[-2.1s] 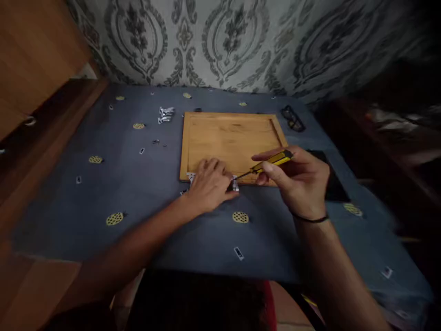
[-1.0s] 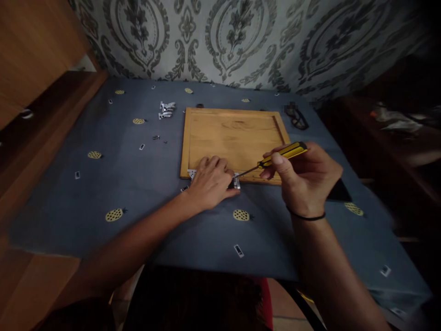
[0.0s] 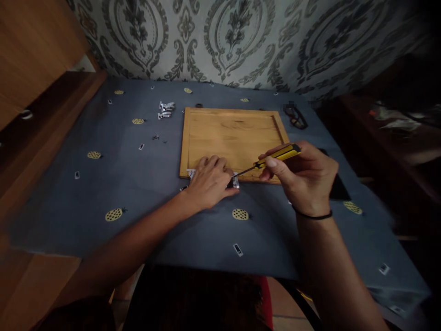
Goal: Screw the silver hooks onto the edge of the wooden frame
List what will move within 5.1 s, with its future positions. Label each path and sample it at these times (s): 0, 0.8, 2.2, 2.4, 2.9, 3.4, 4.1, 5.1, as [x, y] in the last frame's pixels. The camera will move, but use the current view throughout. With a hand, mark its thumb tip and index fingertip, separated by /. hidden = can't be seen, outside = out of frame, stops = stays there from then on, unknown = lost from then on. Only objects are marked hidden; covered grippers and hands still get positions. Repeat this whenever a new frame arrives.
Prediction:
right hand: [256, 161]/[268, 160] [260, 157]/[277, 161] [272, 154]/[276, 158] [271, 152]/[275, 157] [268, 154]/[273, 157] [267, 153]/[273, 159] [268, 153]/[275, 158] [256, 160]/[262, 158]

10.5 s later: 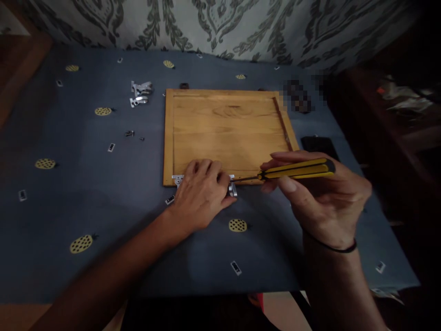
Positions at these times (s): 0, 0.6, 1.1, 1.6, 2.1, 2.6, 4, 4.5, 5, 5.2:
yellow and black screwdriver: [285, 171] [300, 176] [288, 173] [287, 172] [286, 168] [295, 172] [279, 176] [282, 172] [279, 170] [280, 174]
left hand: [232, 196]/[222, 178] [233, 196]/[222, 178] [232, 196]/[223, 178] [233, 197]/[223, 178] [232, 195]/[224, 178] [232, 196]/[223, 178] [231, 196]/[223, 178] [230, 196]/[222, 179] [243, 191]/[241, 177] [296, 189]/[292, 180]
right hand: [269, 177]/[278, 159] [289, 173]/[288, 166] [270, 173]/[282, 166] [268, 177]/[274, 171] [263, 172]/[272, 166] [265, 168]/[275, 176] [249, 176]/[260, 180] [249, 172]/[262, 181] [250, 174]/[261, 177] [252, 174]/[264, 179]

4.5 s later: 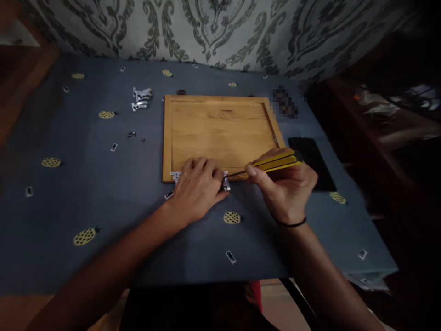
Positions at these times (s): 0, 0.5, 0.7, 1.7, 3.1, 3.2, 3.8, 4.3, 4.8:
yellow and black screwdriver: [267, 165] [264, 163] [264, 165] [251, 158] [252, 155] [251, 154] [246, 156] [246, 157] [252, 159]
left hand: [225, 191]/[218, 176] [235, 184]/[233, 171] [276, 176]/[272, 168] [255, 160]/[248, 159] [257, 161]/[248, 161] [255, 162]/[248, 160] [250, 162]/[247, 155] [252, 164]/[247, 151] [257, 161]/[253, 144]
right hand: [239, 165]/[251, 174] [239, 166]/[251, 170] [241, 166]/[252, 172] [211, 195]/[203, 187] [224, 187]/[224, 193] stops

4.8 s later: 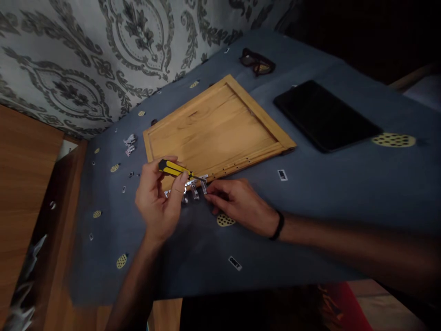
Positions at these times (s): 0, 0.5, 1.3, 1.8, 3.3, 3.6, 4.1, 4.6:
left hand: [185, 171]/[175, 159] [184, 175]/[174, 164] [185, 173]/[174, 165] [185, 171]/[173, 146] [179, 167]/[167, 158] [181, 169]/[167, 157] [184, 170]/[172, 161] [186, 170]/[178, 156]

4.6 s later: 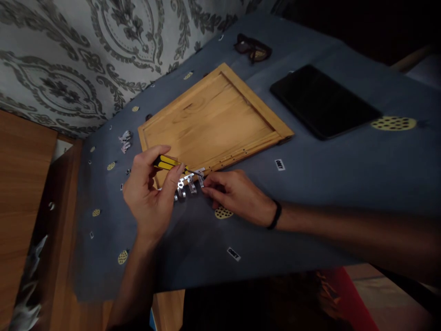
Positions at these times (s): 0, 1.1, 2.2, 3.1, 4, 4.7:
yellow and black screwdriver: [174, 165] [169, 166] [169, 166] [171, 163] [169, 164] [161, 164]
left hand: [180, 163]/[171, 149] [172, 163]/[160, 144] [174, 163]/[161, 147] [171, 162]/[160, 142] [170, 163]/[159, 141] [164, 161]/[151, 139]

